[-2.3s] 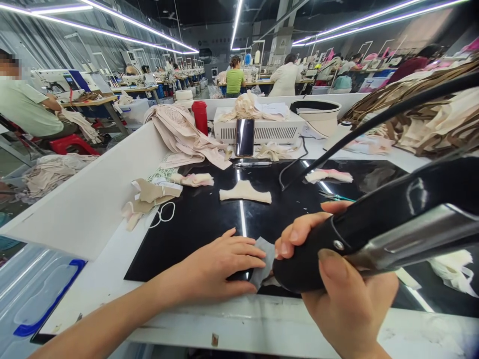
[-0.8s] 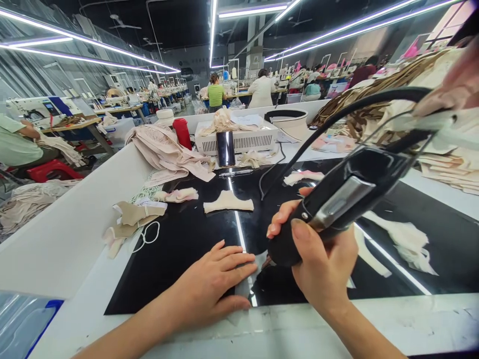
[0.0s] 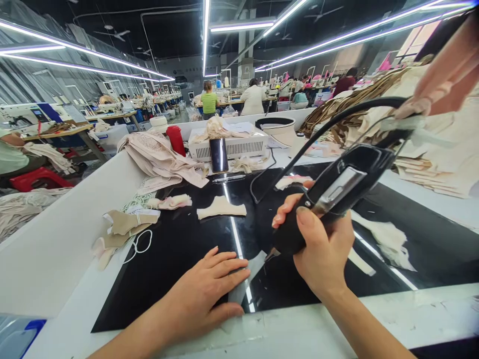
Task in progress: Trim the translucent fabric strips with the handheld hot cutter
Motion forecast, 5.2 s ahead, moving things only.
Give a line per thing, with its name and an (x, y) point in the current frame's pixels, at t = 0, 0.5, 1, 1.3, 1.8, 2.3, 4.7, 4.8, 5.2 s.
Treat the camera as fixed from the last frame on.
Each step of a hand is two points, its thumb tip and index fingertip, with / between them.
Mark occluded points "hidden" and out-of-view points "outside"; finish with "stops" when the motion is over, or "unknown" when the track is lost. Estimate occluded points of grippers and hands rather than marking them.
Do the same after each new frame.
black handheld hot cutter: (332, 196) (322, 198) (333, 177) (362, 172) stops
translucent curved fabric piece: (247, 278) (246, 277) (238, 276) (231, 279) (223, 227) (223, 207) hidden hidden hidden
left hand: (243, 313)/(251, 275) (237, 304)/(248, 270) (226, 270)/(229, 273) (228, 267)/(231, 269) (219, 222)/(217, 212) (225, 200)/(222, 192) (292, 274)/(303, 275) (301, 276)/(308, 277) (301, 267)/(305, 268)
right hand: (293, 205)/(304, 187) (288, 203)/(297, 192) (321, 212)/(357, 182) (241, 257)/(232, 248) (233, 220)/(234, 227) (228, 207)/(231, 202) (403, 283)/(378, 271) (359, 260)/(345, 260) (321, 265)/(315, 268)

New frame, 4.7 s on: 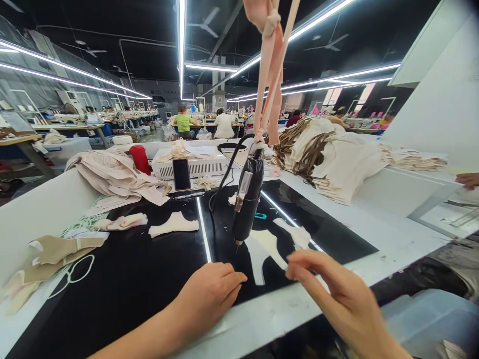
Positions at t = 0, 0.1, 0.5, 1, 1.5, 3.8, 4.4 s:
translucent curved fabric piece: (257, 255) (257, 255) (257, 254) (257, 259) (258, 260) (214, 292) (206, 289)
left hand: (237, 283)/(247, 282) (245, 283)/(252, 284) (247, 276)/(251, 276) (249, 275)/(251, 281) (246, 277)/(250, 283) (209, 269)/(201, 273) (211, 259)/(203, 275)
right hand: (298, 273)/(289, 267) (280, 260)/(274, 262) (262, 270)/(259, 274) (264, 269)/(259, 276) (266, 271)/(259, 280) unknown

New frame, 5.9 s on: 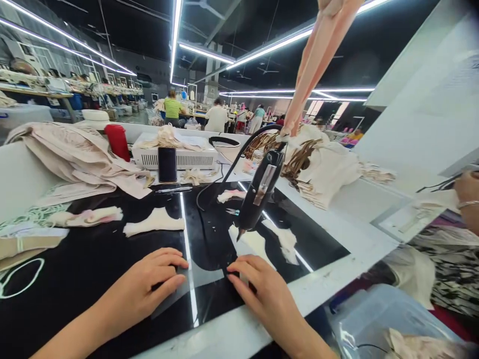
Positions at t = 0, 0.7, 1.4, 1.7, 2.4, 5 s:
small sheer fabric strip: hidden (267, 224) (268, 225) (269, 225) (314, 234) (202, 315)
left hand: (180, 277)/(175, 294) (179, 273)/(181, 282) (179, 272)/(181, 280) (180, 272)/(181, 282) (180, 271)/(180, 281) (185, 305)/(187, 315)
right hand: (234, 273)/(227, 273) (264, 232)/(267, 225) (267, 229)/(270, 224) (270, 223)/(272, 219) (316, 215)/(311, 216) unknown

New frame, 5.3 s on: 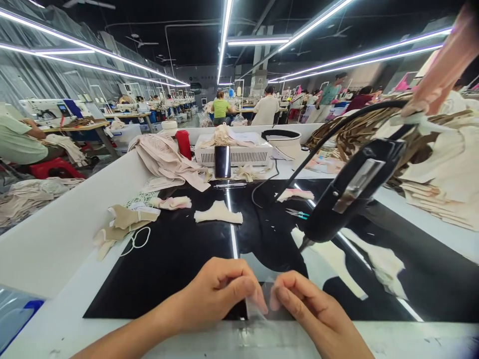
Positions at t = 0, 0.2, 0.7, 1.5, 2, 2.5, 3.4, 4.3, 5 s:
black handheld hot cutter: (352, 192) (352, 192) (352, 192) (352, 192) (352, 192) (352, 192) (352, 192) (345, 191) (289, 202)
small sheer fabric strip: (263, 311) (265, 300) (265, 295) (254, 272) (254, 273) (254, 273) (258, 272) hidden hidden
left hand: (261, 279)/(259, 304) (268, 276)/(258, 278) (269, 287)/(256, 293) (245, 271)/(241, 270) (247, 275)/(241, 284) (243, 275)/(239, 286) (263, 285)/(258, 276) (276, 321)/(263, 296) (281, 326)/(265, 297)
right hand: (273, 282)/(274, 306) (268, 277)/(275, 304) (263, 271)/(272, 297) (270, 273)/(256, 267) (269, 275)/(258, 269) (268, 276)/(260, 270) (268, 274)/(260, 268) (346, 202)/(334, 176) (288, 220)/(299, 198)

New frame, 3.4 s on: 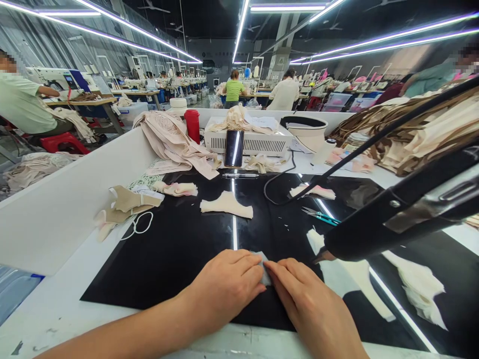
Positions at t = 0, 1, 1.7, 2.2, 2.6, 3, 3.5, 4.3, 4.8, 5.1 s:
black handheld hot cutter: (408, 210) (423, 197) (356, 211) (367, 206) (368, 204) (357, 204) (453, 234) hidden hidden hidden
left hand: (270, 285)/(264, 274) (279, 322)/(267, 294) (285, 329)/(269, 296) (281, 322)/(268, 296) (281, 320)/(269, 293) (280, 315)/(269, 293) (281, 318)/(271, 296) (291, 320)/(289, 298) (301, 322)/(296, 305) (297, 321)/(298, 309)
right hand: (277, 276)/(266, 265) (398, 209)/(383, 174) (322, 226)/(335, 198) (315, 216)/(333, 198) (307, 216)/(322, 199) (296, 216)/(312, 201) (379, 243)/(391, 215) (402, 270)/(415, 237) (395, 272)/(413, 256) (391, 271)/(411, 255)

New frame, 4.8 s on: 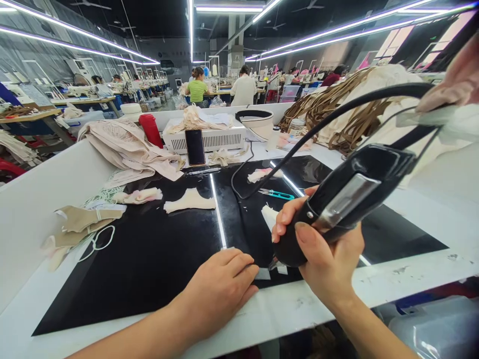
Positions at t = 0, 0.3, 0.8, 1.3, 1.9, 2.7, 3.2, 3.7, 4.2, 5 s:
black handheld hot cutter: (343, 204) (342, 205) (346, 213) (313, 198) (256, 206) (270, 209) (263, 209) (278, 218) (318, 222) (317, 211)
translucent curved fabric piece: (256, 270) (256, 270) (253, 271) (240, 267) (235, 269) stops
left hand: (262, 286)/(260, 273) (260, 286)/(261, 276) (259, 288)/(260, 276) (209, 290)/(214, 267) (201, 287)/(208, 280) (196, 300)/(205, 286) (201, 302)/(209, 290) (200, 285)/(203, 281) (199, 286)/(208, 284) (215, 270)/(222, 265)
right hand: (291, 221)/(307, 208) (290, 222)/(306, 207) (295, 227)/(307, 212) (261, 229)/(276, 206) (219, 238)/(234, 203) (235, 234)/(249, 203) (235, 226)/(249, 197) (248, 227)/(268, 195) (288, 230)/(304, 202) (282, 223)/(293, 197)

